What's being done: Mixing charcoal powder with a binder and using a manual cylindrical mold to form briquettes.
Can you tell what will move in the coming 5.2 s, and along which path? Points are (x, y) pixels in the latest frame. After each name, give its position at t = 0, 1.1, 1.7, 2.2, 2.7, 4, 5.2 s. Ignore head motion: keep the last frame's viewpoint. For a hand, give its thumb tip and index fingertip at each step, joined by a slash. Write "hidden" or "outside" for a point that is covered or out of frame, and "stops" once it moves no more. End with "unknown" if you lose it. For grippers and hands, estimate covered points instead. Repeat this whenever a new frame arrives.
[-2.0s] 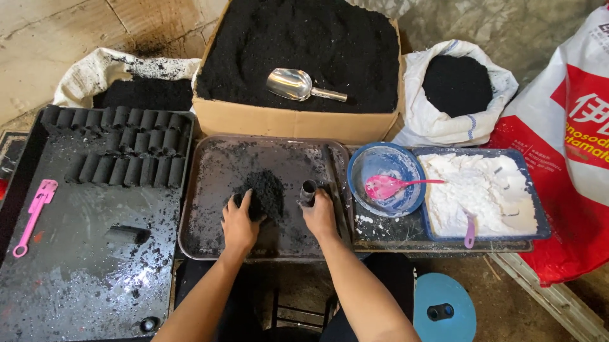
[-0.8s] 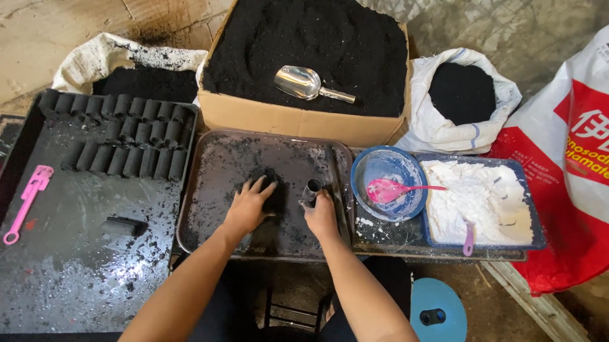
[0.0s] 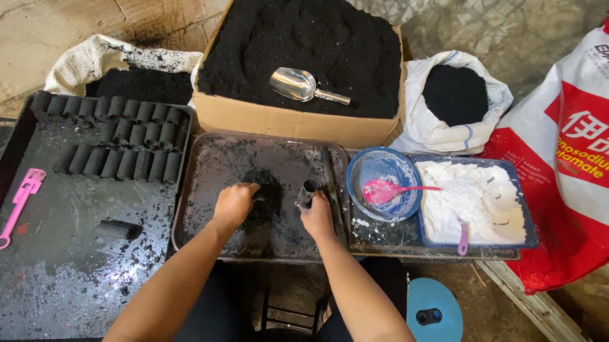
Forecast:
left hand: (253, 198)/(256, 187) (250, 220)/(248, 195) (240, 209)/(247, 195) (240, 198)/(245, 187) (253, 202)/(264, 181) (250, 193)/(257, 186) (253, 216)/(260, 194)

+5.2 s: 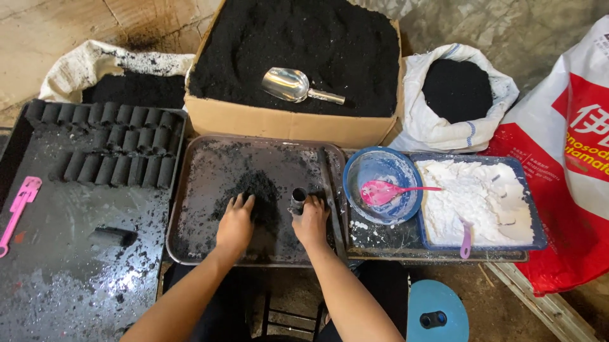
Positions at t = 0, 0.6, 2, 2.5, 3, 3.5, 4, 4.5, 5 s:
left hand: (244, 221)/(251, 199) (227, 208)/(240, 198) (293, 192)/(296, 184) (296, 192)/(300, 190) (293, 187)/(300, 187) (296, 188)/(307, 188) (292, 182)/(313, 182) (261, 212)/(265, 183) (241, 218)/(246, 198)

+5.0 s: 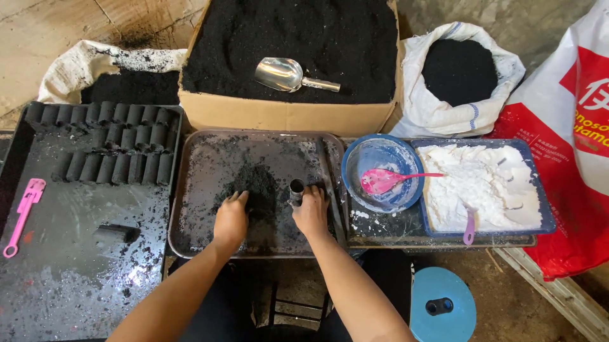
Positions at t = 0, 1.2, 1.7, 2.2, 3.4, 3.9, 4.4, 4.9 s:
left hand: (241, 211)/(244, 192) (286, 177)/(298, 173) (290, 179)/(302, 177) (286, 176)/(311, 167) (289, 179)/(317, 169) (285, 180)/(303, 164) (279, 211)/(284, 193) (250, 214)/(266, 206)

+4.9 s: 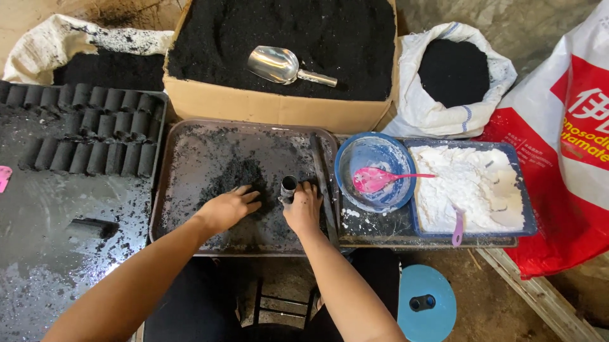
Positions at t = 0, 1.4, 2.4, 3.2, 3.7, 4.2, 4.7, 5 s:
left hand: (239, 211)/(257, 204) (281, 172)/(294, 172) (283, 175)/(292, 177) (285, 176)/(312, 172) (281, 180)/(291, 169) (282, 204)/(286, 185) (236, 221)/(258, 214) (238, 211)/(249, 208)

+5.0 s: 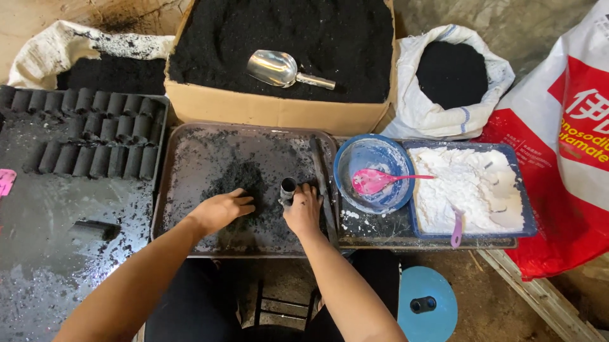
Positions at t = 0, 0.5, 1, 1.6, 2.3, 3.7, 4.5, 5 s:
left hand: (238, 214)/(249, 210) (256, 186)/(270, 185) (274, 172)/(288, 175) (278, 174)/(289, 175) (282, 177)/(290, 178) (282, 177)/(302, 174) (245, 187)/(213, 172) (264, 224)/(244, 194)

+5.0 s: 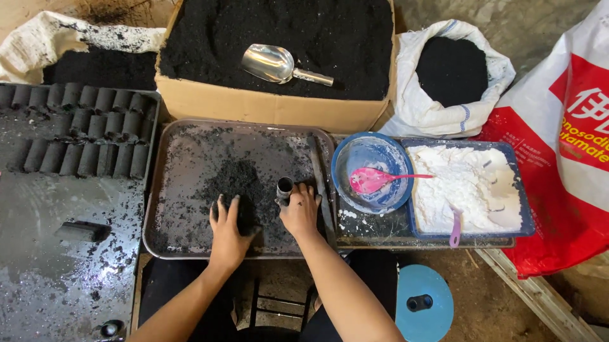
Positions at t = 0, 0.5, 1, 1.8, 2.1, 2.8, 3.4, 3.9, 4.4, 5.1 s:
left hand: (258, 227)/(237, 196) (233, 231)/(243, 215) (256, 195)/(273, 185) (274, 177)/(290, 176) (276, 176)/(297, 175) (259, 200)/(267, 176) (253, 234)/(265, 213) (228, 232)/(244, 221) (247, 219)/(259, 209) (271, 178)/(290, 172)

